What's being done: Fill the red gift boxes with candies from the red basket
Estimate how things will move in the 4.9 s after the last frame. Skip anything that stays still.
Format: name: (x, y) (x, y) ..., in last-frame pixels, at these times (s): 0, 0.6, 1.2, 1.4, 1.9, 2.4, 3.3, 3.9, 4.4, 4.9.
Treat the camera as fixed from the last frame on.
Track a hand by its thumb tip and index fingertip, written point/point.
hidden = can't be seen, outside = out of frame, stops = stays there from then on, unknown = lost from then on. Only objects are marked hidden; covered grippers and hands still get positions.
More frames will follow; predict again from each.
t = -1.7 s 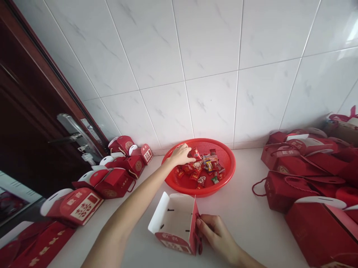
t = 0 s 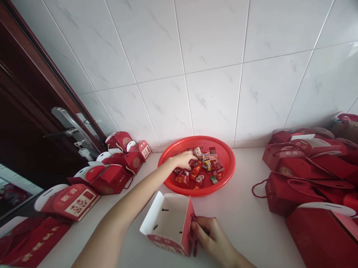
handful of wrapped candies: hidden hidden hidden hidden hidden (200, 165) (201, 159) (204, 152) (190, 158) (193, 162)
left hand: (189, 171)/(198, 161) (193, 160)/(195, 159) (201, 167)/(202, 163) (199, 170)/(199, 170) (199, 187)/(202, 180) (206, 163)/(195, 166) (210, 164)/(206, 165) (204, 152)/(203, 157) (181, 151)/(189, 150) (183, 147)/(191, 147)
right hand: (190, 221)/(199, 239) (190, 220)/(199, 238) (189, 222)/(199, 238) (189, 221)/(199, 239) (188, 222)/(198, 238) (189, 222)/(198, 238) (189, 221)/(199, 237) (208, 152)/(212, 155) (200, 149)/(199, 153) (195, 155)/(197, 158)

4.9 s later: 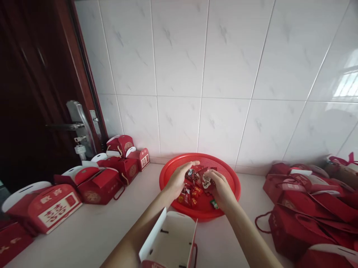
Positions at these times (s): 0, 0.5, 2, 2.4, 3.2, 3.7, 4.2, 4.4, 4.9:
handful of wrapped candies: (201, 179) (204, 177) (223, 172) stops
left hand: (193, 162)/(199, 163) (196, 163)/(200, 162) (192, 193)/(191, 189) (191, 189)/(191, 185) (192, 186)/(196, 187) (195, 189)/(192, 189) (203, 174)/(199, 179) (204, 166)/(198, 175) (212, 164)/(211, 170)
right hand: (205, 172)/(206, 175) (206, 169)/(206, 172) (221, 165)/(224, 166) (221, 166)/(224, 166) (220, 166)/(223, 166) (220, 166)/(223, 166) (221, 166)/(221, 165) (220, 165)/(221, 165) (218, 165)/(224, 170)

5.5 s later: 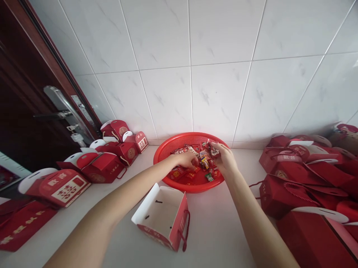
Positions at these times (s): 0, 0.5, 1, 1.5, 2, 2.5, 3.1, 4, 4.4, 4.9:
handful of wrapped candies: (213, 150) (213, 150) (213, 150) (213, 150) (207, 151) (193, 166) (193, 169) (194, 169) (194, 171) (197, 171)
bright red candy with gold lettering: hidden hidden hidden (198, 152) (175, 158) (170, 164) (177, 169) (176, 170) (174, 174) (177, 175)
left hand: (194, 172)/(197, 170) (197, 162)/(195, 163) (198, 177)/(202, 175) (202, 154)/(196, 156) (175, 161)/(179, 158) (170, 175)/(172, 162) (178, 179)/(181, 163) (180, 182)/(179, 161) (178, 185)/(179, 160) (183, 190)/(183, 164)
right hand: (210, 142)/(215, 145) (209, 142)/(216, 147) (210, 143)/(215, 146) (209, 143)/(214, 146) (202, 144)/(207, 147) (182, 157)/(190, 157) (179, 164)/(187, 165) (178, 167)/(190, 168) (178, 172)/(191, 170) (180, 168)/(193, 168)

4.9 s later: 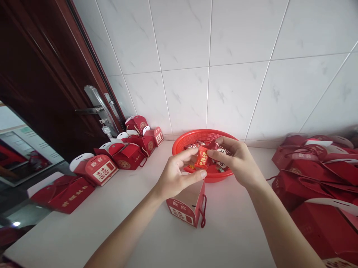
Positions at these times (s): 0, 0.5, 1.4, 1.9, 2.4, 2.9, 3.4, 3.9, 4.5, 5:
handful of wrapped candies: (220, 155) (221, 154) (220, 156) (220, 157) (221, 156) (218, 158) (218, 160) stops
bright red candy with gold lettering: (202, 159) (196, 153) (198, 155) stops
left hand: (208, 170)/(205, 151) (195, 152)/(195, 153) (195, 159)/(194, 164) (198, 164)/(198, 164) (202, 164)/(199, 152) (197, 163)/(199, 149) (200, 164)/(200, 150) (200, 163)/(200, 149) stops
right hand: (207, 152)/(215, 154) (207, 150)/(215, 154) (206, 155)/(215, 156) (206, 152)/(214, 156) (208, 150)/(215, 155) (206, 155)/(210, 157) (206, 155)/(209, 158) (206, 157)/(208, 158) (205, 156)/(210, 160) (203, 157)/(211, 161)

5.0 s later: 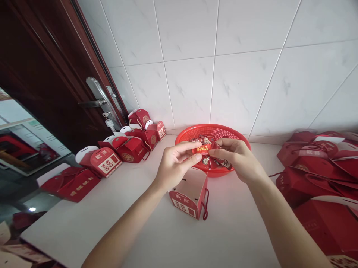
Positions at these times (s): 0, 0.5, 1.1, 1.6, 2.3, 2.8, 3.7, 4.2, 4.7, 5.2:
bright red candy with gold lettering: (202, 149) (202, 150) (202, 151) (202, 147) (201, 148) (201, 148) (201, 151) (201, 152) (190, 153) (192, 178)
left hand: (205, 155)/(202, 143) (203, 154)/(203, 145) (201, 153)/(204, 145) (204, 154)/(201, 141) (200, 152)/(199, 141) (202, 153)/(200, 145) (203, 156)/(201, 146) (202, 150)/(200, 149) (195, 156)/(195, 148) (182, 181)/(196, 183)

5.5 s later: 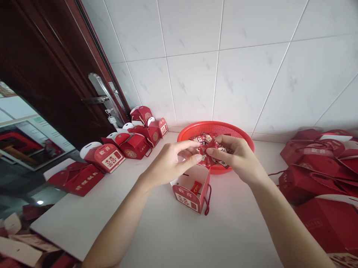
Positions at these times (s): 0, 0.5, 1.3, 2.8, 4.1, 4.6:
red and white wrapped candy: (203, 153) (197, 158) (200, 148) (204, 143) stops
left hand: (202, 156)/(205, 146) (197, 163)/(200, 155) (197, 151)/(201, 140) (203, 149)/(204, 139) (200, 148)/(202, 139) (203, 149)/(201, 138)
right hand: (206, 148)/(211, 154) (212, 143)/(219, 151) (207, 147)/(211, 152) (208, 143)/(210, 150) (208, 145)/(208, 151) (210, 148)/(214, 156)

